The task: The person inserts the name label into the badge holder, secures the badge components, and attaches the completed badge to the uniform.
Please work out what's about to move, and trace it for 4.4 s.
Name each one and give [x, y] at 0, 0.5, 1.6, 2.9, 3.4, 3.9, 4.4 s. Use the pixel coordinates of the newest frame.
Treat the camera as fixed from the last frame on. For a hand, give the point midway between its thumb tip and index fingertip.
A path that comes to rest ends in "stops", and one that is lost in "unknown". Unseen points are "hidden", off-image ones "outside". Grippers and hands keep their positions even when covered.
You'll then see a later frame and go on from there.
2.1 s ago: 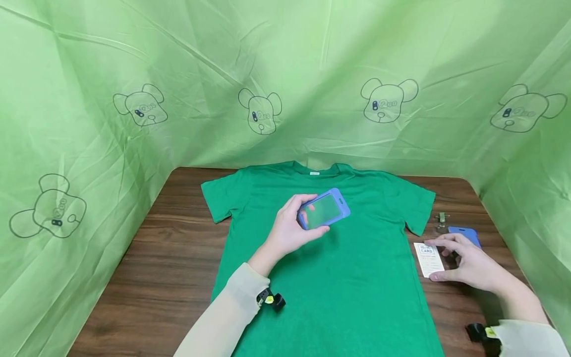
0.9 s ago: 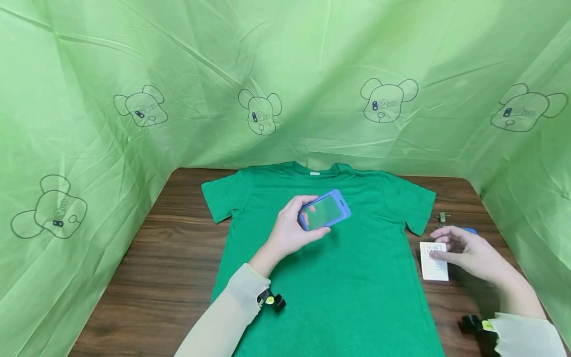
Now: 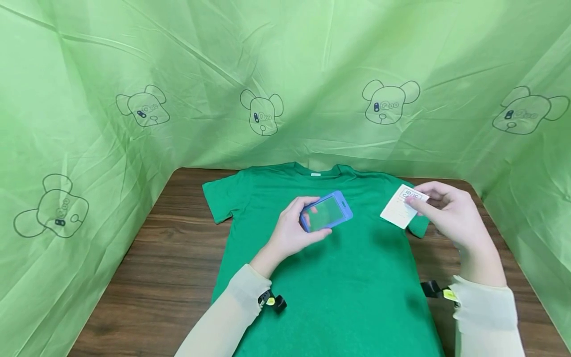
white ID card: [404, 206] [380, 195] [360, 199] [349, 208] [344, 209] [337, 211] [331, 213]
right hand: [412, 198] [389, 188] [370, 198] [358, 207] [352, 209] [345, 205] [338, 214]

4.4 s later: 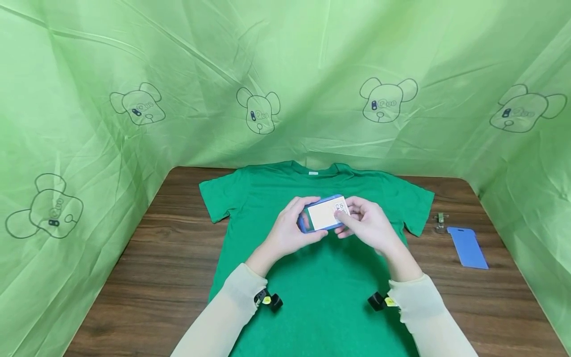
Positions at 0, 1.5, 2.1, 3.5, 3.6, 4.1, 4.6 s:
left hand: [323, 216] [314, 207] [311, 205] [319, 214] stops

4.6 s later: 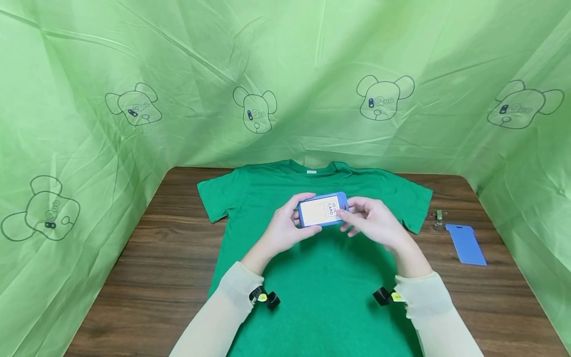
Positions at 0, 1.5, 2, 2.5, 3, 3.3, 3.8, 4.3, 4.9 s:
blue badge back cover: [467, 245] [467, 245] [467, 245] [467, 244] [468, 241] [468, 242] [468, 243] [470, 237] [472, 216]
right hand: [338, 213] [439, 212] [467, 230] [469, 236] [472, 236] [471, 236] [471, 237] [477, 230] [478, 200]

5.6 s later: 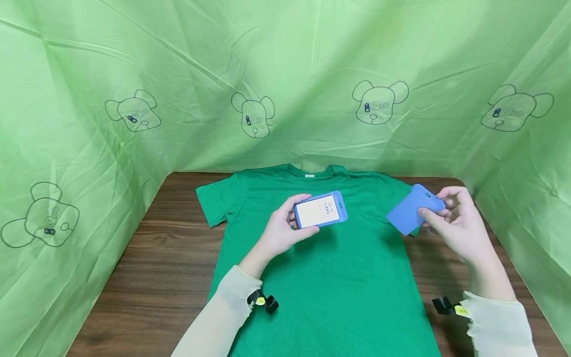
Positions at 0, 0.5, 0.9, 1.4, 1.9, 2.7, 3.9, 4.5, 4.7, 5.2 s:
blue badge back cover: [414, 209] [396, 215] [383, 205] [359, 196] [356, 201] [358, 202] [357, 203] [353, 204] [351, 205] [339, 210]
right hand: [431, 204] [407, 203] [398, 197] [377, 187] [372, 190] [373, 191] [371, 192] [367, 194] [366, 195] [354, 199]

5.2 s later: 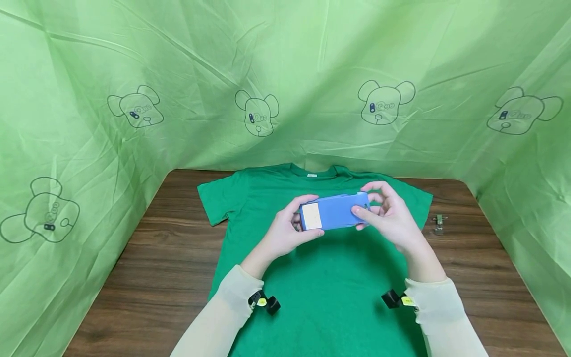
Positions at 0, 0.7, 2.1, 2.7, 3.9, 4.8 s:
blue badge back cover: [344, 211] [341, 212] [338, 208] [333, 209] [332, 213] [330, 216]
right hand: [358, 200] [359, 203] [362, 200] [355, 202] [355, 209] [350, 211]

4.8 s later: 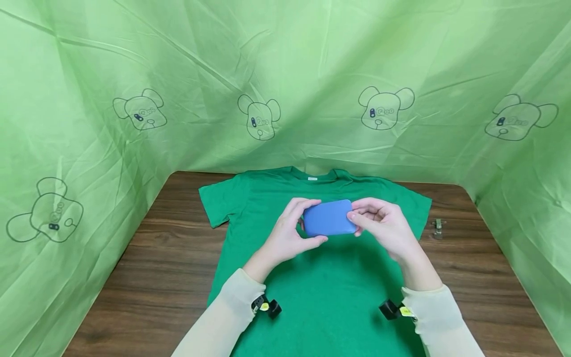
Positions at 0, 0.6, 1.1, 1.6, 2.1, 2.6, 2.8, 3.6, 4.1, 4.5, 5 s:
metal badge clip with clear strap: [438, 228] [438, 228] [438, 228] [438, 228] [438, 228] [438, 228] [438, 228] [435, 225] [434, 215] [410, 199] [385, 201]
right hand: [350, 214] [350, 215] [369, 209] [422, 202] [445, 214] [446, 220] [447, 220] [437, 222] [434, 210] [407, 195] [385, 198]

